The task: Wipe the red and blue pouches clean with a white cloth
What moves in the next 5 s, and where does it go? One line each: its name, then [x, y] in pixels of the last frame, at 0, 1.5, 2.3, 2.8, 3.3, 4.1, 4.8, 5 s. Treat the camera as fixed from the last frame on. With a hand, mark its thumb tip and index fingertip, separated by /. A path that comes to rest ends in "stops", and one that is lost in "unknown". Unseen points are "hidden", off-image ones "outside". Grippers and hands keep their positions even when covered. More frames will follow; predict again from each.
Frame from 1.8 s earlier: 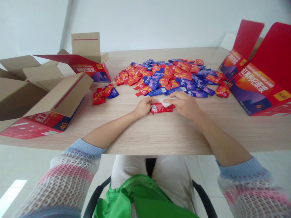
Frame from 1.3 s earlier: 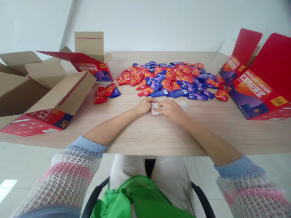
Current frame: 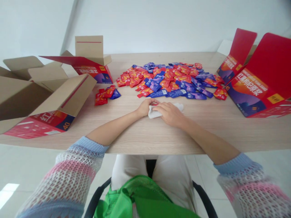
white cloth: [158, 111] [181, 100] [184, 106] [186, 106] [179, 99] [190, 110] [183, 105] [167, 105]
red pouch: [157, 106] hidden [108, 93] stops
blue pouch: [154, 85] [154, 85] [154, 85] [149, 82] [147, 89] [161, 110] [158, 107] [158, 110]
left hand: [156, 108]/[159, 105] [106, 91]/[108, 93] [146, 91]/[141, 92] [160, 84]/[156, 83] [139, 82]/[142, 79] [153, 105]/[156, 102] [152, 104]/[154, 99] [151, 105]/[152, 99]
right hand: [161, 112]/[153, 109] [177, 100]/[176, 98] [177, 104]/[174, 98] [177, 105]/[174, 99] [177, 96]/[176, 92] [171, 105]/[166, 104] [164, 104]/[158, 101] [161, 108]/[152, 106]

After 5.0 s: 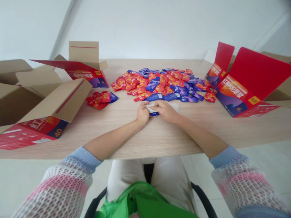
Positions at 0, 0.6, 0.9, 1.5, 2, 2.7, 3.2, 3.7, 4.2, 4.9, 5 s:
white cloth: [164, 108] [179, 105] [160, 110] [171, 104] [157, 109] [169, 103] [158, 112] [174, 110] [167, 108] [169, 111] [172, 109]
left hand: [148, 108]/[149, 102] [148, 108]/[151, 104] [150, 110]/[153, 106] [148, 109]/[152, 105] [151, 109]/[156, 106] [151, 110]/[157, 106] [151, 110]/[156, 108] [152, 111]/[157, 107] [151, 111]/[155, 106] [151, 111]/[155, 103] [151, 110]/[155, 103]
right hand: [158, 110]/[149, 109] [181, 105]/[171, 104] [164, 110]/[158, 106] [170, 105]/[167, 103] [153, 113]/[150, 110] [167, 103]/[165, 100] [160, 114]/[152, 112] [179, 110]/[169, 113] [164, 110]/[155, 109] [161, 117]/[149, 117] [166, 114]/[154, 112]

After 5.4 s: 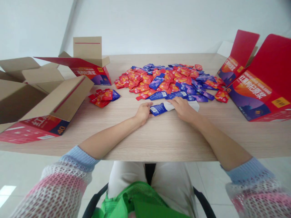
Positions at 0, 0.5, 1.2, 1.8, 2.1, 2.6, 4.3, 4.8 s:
white cloth: [175, 106] [164, 112] [184, 106] [172, 111] [166, 113] [179, 104] [180, 107] [170, 109]
blue pouch: [158, 109] [157, 113] [164, 112] [157, 115] [160, 108] [160, 107] hidden [161, 111]
left hand: [152, 109]/[153, 102] [153, 112]/[159, 106] [152, 108]/[152, 102] [150, 109]/[149, 104] [151, 110]/[152, 104] [152, 109]/[154, 101] unknown
right hand: [177, 108]/[167, 102] [160, 115]/[156, 105] [175, 102]/[170, 99] [155, 116]/[148, 114] [158, 119]/[152, 121] [177, 103]/[171, 101] [177, 102]/[173, 98] [163, 113]/[157, 107]

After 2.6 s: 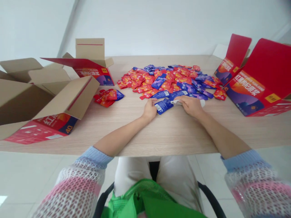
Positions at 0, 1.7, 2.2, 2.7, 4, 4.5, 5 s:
white cloth: [182, 102] [183, 105] [174, 107] [182, 102] [188, 104] [187, 105] [173, 109]
right hand: [180, 101]/[174, 99] [180, 100]/[176, 97] [167, 111]/[161, 105] [175, 102]/[170, 99] [170, 103]/[163, 103] [170, 105]/[163, 104] [163, 114]/[156, 112]

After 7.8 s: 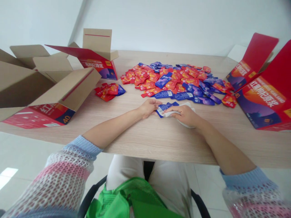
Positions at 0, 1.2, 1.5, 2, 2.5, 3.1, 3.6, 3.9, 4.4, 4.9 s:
white cloth: [177, 113] [178, 109] [187, 107] [189, 107] [174, 111] [189, 106] [187, 103] [175, 108] [174, 109] [182, 108]
blue pouch: [165, 109] [163, 111] [164, 110] [164, 110] [165, 107] [162, 107] [168, 108] [163, 111] [155, 111] [157, 110]
left hand: [159, 109]/[163, 104] [159, 109]/[161, 103] [160, 108]/[160, 102] [158, 108]/[158, 101] [158, 108]/[159, 101] [156, 106]/[156, 100] [170, 120]/[173, 116] [175, 131]/[169, 128] [170, 130]/[169, 124] [168, 129]/[164, 123]
right hand: [170, 114]/[164, 113] [168, 111]/[161, 109] [170, 106]/[165, 105] [172, 108]/[166, 105] [163, 115]/[156, 114] [179, 101]/[175, 96] [189, 96]/[185, 90] [170, 107]/[166, 104] [162, 115]/[156, 111] [178, 100]/[180, 98]

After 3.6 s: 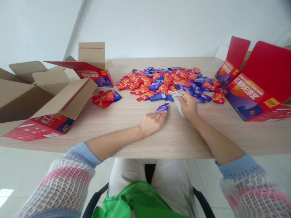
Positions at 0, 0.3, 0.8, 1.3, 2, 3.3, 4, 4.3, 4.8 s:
white cloth: [179, 103] [168, 109] [168, 110] [176, 108] [162, 111] [186, 105] [160, 110] [162, 104] [155, 114]
blue pouch: [162, 109] [158, 112] [150, 113] [152, 112] [154, 112] [156, 111] [154, 115] [156, 112] [156, 107]
left hand: [165, 120]/[167, 116] [170, 130]/[164, 128] [166, 129]/[165, 124] [164, 129]/[160, 124] [167, 128]/[159, 129] stops
right hand: [179, 96]/[175, 91] [164, 108]/[159, 105] [157, 117]/[151, 113] [171, 101]/[172, 99] [156, 115]/[158, 111] [171, 102]/[167, 101] [152, 111]/[151, 108] [155, 103]/[158, 102] [150, 118]/[148, 117]

